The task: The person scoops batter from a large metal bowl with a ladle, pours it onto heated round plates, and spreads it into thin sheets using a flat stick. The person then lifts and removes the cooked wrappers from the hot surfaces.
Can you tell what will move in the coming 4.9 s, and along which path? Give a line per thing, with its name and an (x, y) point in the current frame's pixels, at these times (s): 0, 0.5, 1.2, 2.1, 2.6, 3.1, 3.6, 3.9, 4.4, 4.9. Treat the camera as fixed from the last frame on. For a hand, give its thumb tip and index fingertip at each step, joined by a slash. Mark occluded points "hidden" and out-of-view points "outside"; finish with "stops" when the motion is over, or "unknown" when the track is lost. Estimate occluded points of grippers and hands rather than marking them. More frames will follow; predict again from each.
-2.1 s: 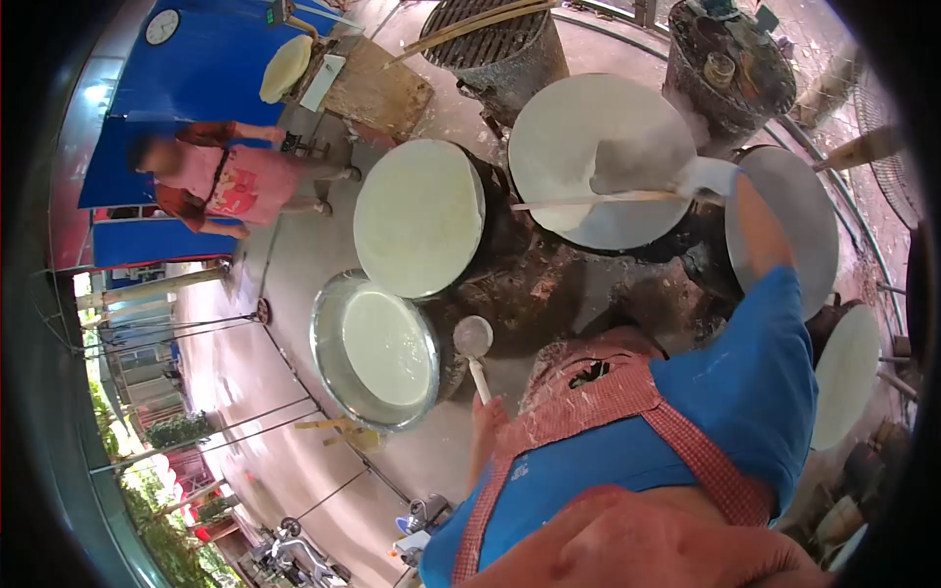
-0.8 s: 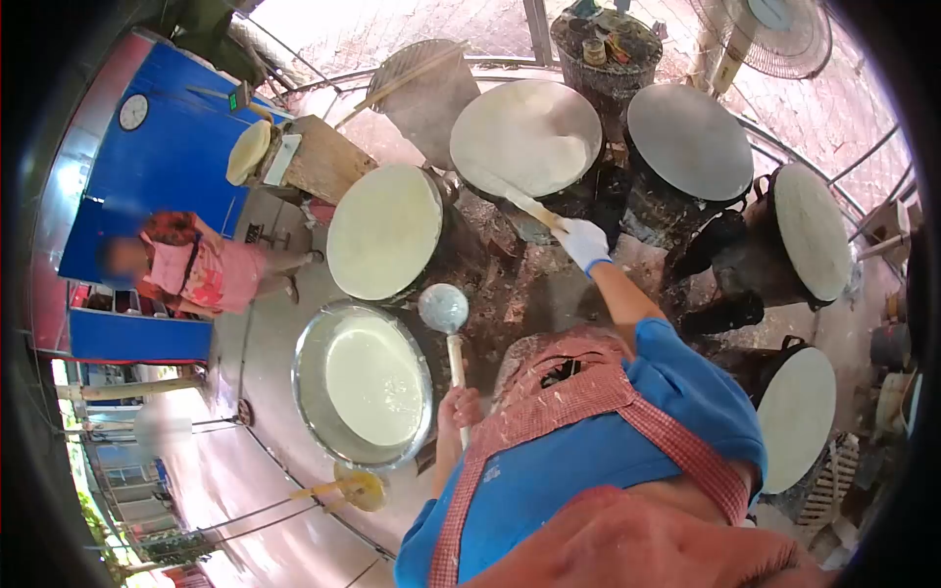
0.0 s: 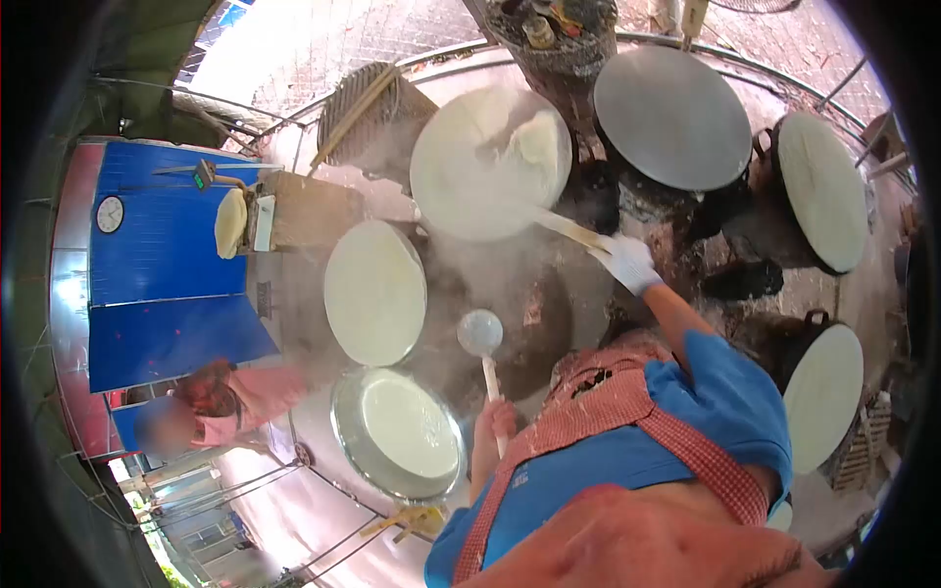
metal ladle with white handle: (490, 372) (494, 370) (466, 365) (460, 320) (408, 450) (437, 462) (293, 551) (321, 508) (427, 396) (681, 143)
flat wooden spreading stick: (559, 225) (535, 196) (560, 147) (533, 243) (399, 364) (432, 427) (302, 458) (361, 447) (497, 368) (796, 241)
left hand: (497, 400)/(493, 412) (500, 396)/(501, 409) (469, 382)/(471, 376) (484, 328)/(487, 331) (423, 463)/(418, 448) (444, 459)/(442, 464) (303, 549)/(309, 555) (336, 515)/(343, 525) (424, 404)/(435, 404) (684, 173)/(674, 161)
right hand: (597, 251)/(599, 244) (542, 201)/(544, 200) (577, 161)/(583, 161) (593, 261)/(588, 247) (459, 358)/(459, 346) (443, 418)/(445, 405) (347, 452)/(340, 435) (401, 448)/(408, 439) (560, 392)/(570, 381) (802, 318)/(808, 307)

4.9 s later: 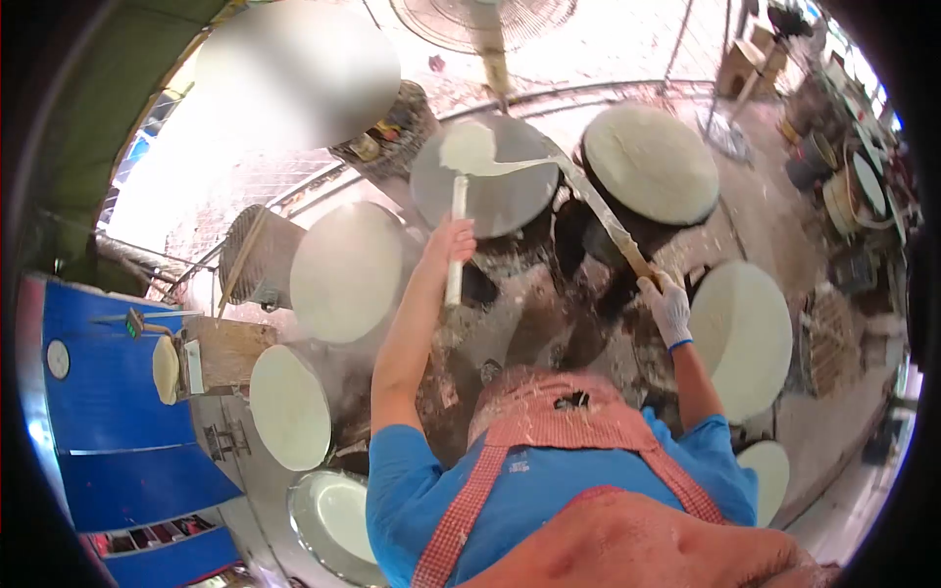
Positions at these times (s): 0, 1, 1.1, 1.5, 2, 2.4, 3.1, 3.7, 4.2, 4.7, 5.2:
metal ladle with white handle: (460, 198) (409, 227) (406, 252) (405, 267) (411, 303) (427, 325) (429, 340) (435, 359) (415, 374) (395, 390) (404, 383)
flat wooden spreading stick: (607, 220) (518, 159) (528, 149) (491, 168) (488, 160) (492, 160) (480, 190) (499, 168) (585, 215) (527, 238) (489, 247)
left hand: (469, 221)/(462, 216) (414, 258)/(401, 230) (410, 288)/(399, 264) (409, 297)/(396, 274) (433, 326)/(422, 321) (445, 349)/(436, 344) (448, 357)/(438, 354) (453, 373)/(444, 371) (424, 391)/(417, 389) (396, 430)/(397, 405) (405, 419)/(411, 391)
right hand: (644, 280)/(652, 268) (538, 179)/(545, 183) (543, 192)/(542, 190) (514, 206)/(512, 203) (542, 181)/(538, 184) (544, 171)/(540, 171) (540, 176)/(536, 180) (540, 161)/(534, 164) (640, 258)/(634, 257) (546, 289)/(548, 281) (511, 272)/(515, 265)

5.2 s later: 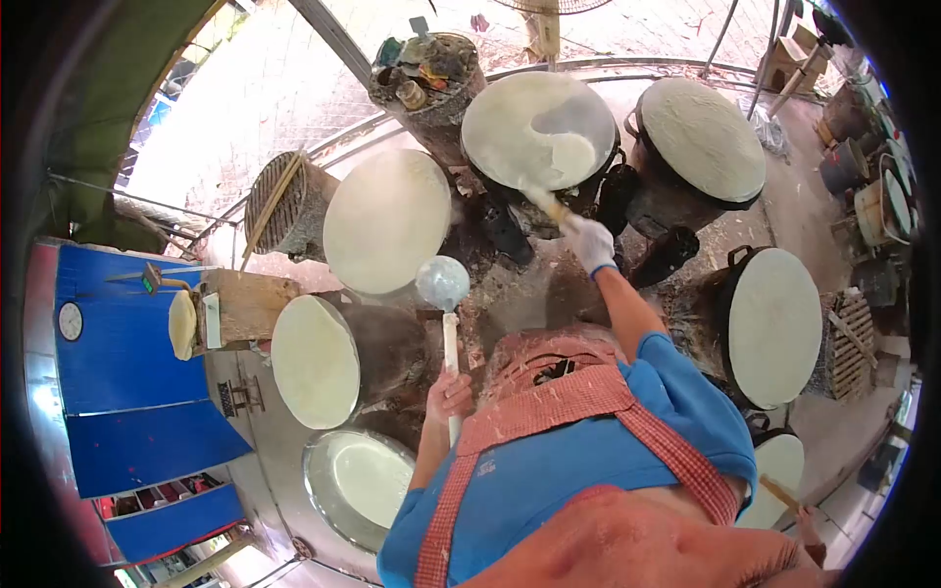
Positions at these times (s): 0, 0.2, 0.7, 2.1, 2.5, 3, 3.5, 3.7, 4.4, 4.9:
metal ladle with white handle: (450, 335) (452, 333) (480, 310) (463, 283) (482, 179) (491, 237) (435, 368) (451, 451) (428, 505) (394, 467)
flat wooden spreading stick: (544, 201) (598, 167) (597, 156) (582, 135) (628, 156) (561, 201) (473, 229) (380, 342) (283, 446) (266, 274)
thin round cooked wrapper: (315, 362) (315, 362) (315, 362) (315, 362) (315, 362) (315, 362) (315, 362) (315, 362) (300, 370) (221, 278)
left hand: (449, 375)/(456, 345) (454, 372)/(460, 344) (480, 338)/(482, 328) (461, 304)/(471, 289) (500, 191)/(489, 193) (495, 250)/(501, 244) (448, 376)/(449, 369) (458, 452)/(467, 461) (441, 511)/(437, 508) (409, 475)/(402, 466)
right hand: (565, 229)/(569, 222) (618, 207)/(621, 205) (604, 179)/(608, 176) (611, 158)/(615, 155) (639, 183)/(643, 175) (610, 251)/(611, 231) (506, 269)/(516, 258) (424, 334)/(425, 317) (293, 402)/(293, 394) (175, 237)/(181, 235)

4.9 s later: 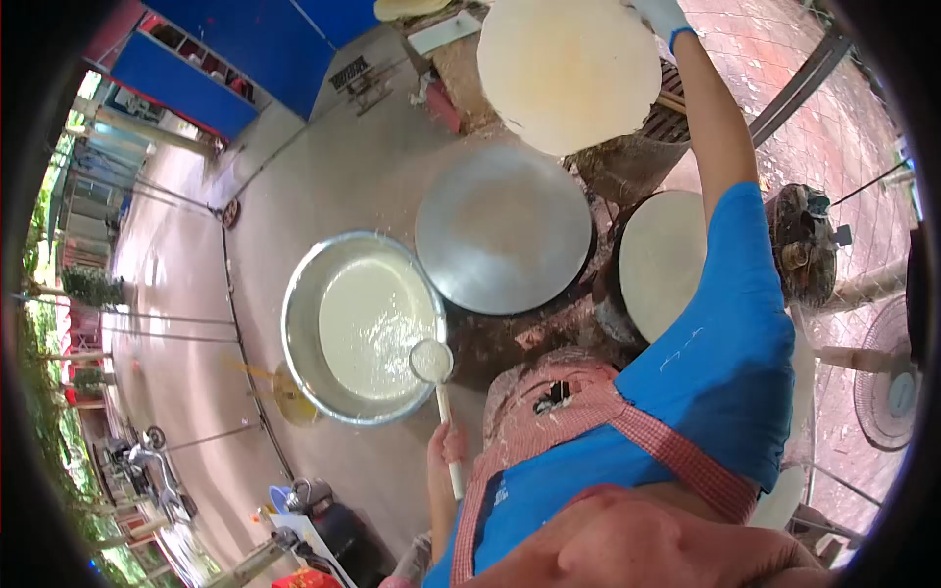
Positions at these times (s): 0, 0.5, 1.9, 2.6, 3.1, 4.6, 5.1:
metal ladle with white handle: (443, 403) (461, 384) (244, 385) (274, 343) (446, 319) (401, 303) (404, 306)
flat wooden spreading stick: (606, 144) (738, 107) (330, 344) (376, 345) (567, 346) (537, 232) (503, 221)
thin round cooked wrapper: (569, 68) (642, 95) stops
left hand: (444, 424)/(451, 414) (457, 408)/(470, 391) (255, 394)/(256, 399) (279, 367)/(273, 387) (436, 326)/(457, 325) (396, 340)/(385, 313) (406, 352)/(393, 325)
right hand: outside/(630, 6) (700, 132)/(709, 148) (385, 383)/(389, 360) (433, 404)/(450, 390) (611, 417)/(626, 415) (552, 280)/(553, 271) (543, 271)/(542, 273)

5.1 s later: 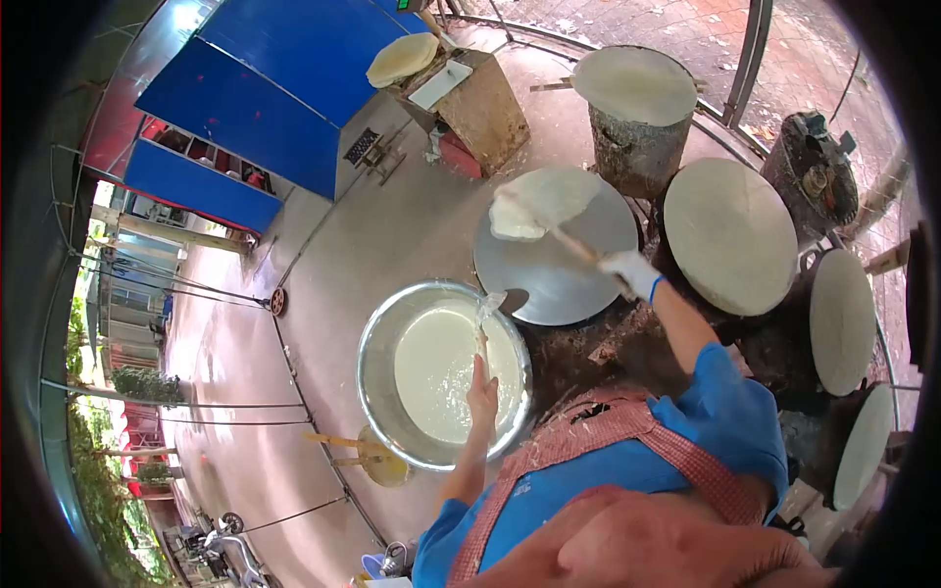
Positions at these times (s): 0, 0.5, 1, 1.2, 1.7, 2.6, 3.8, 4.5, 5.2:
metal ladle with white handle: (482, 338) (469, 408) (474, 426) (479, 435) (485, 455) (461, 470) (486, 461) (504, 450) (477, 446)
flat wooden spreading stick: (556, 232) (555, 259) (572, 244) (542, 250) (558, 274) (597, 328) (604, 294) (615, 204) (605, 271)
left hand: (494, 382)/(475, 359) (501, 424)/(472, 418) (504, 442)/(488, 436) (506, 449)/(488, 443) (510, 463)/(499, 460) (474, 480)/(471, 479) (495, 479)/(492, 480) (513, 470)/(508, 483) (478, 465)/(483, 445)
right hand: (605, 268)/(604, 271) (619, 267)/(616, 270) (625, 239)/(620, 242) (604, 239)/(608, 243) (625, 244)/(632, 242) (638, 382)/(640, 371) (627, 335)/(632, 329) (629, 233)/(632, 232) (636, 312)/(636, 308)

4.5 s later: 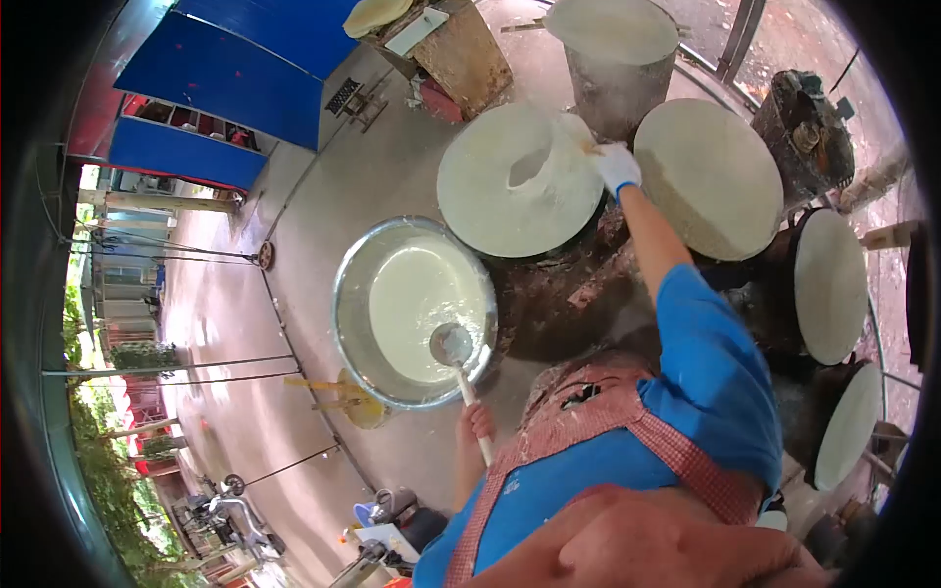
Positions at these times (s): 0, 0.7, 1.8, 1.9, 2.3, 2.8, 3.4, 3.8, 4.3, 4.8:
metal ladle with white handle: (465, 385) (437, 381) (465, 318) (466, 331) (423, 362) (372, 370) (349, 331) (572, 445) outside outside
flat wooden spreading stick: (579, 137) (566, 203) (517, 255) (508, 273) (467, 325) (440, 364) (442, 366) (591, 485) outside outside
left hand: (473, 406)/(468, 420) (439, 400)/(444, 380) (473, 325)/(476, 340) (463, 341)/(468, 348) (430, 373)/(430, 367) (377, 373)/(373, 383) (340, 327)/(339, 337) (559, 437)/(544, 444) outside outside
right hand: (594, 167)/(599, 166) (599, 245)/(600, 242) (592, 307)/(595, 289) (578, 310)/(579, 287) (502, 329)/(512, 317) (476, 402)/(493, 393) (467, 406)/(491, 398) (564, 520)/(572, 513) outside outside

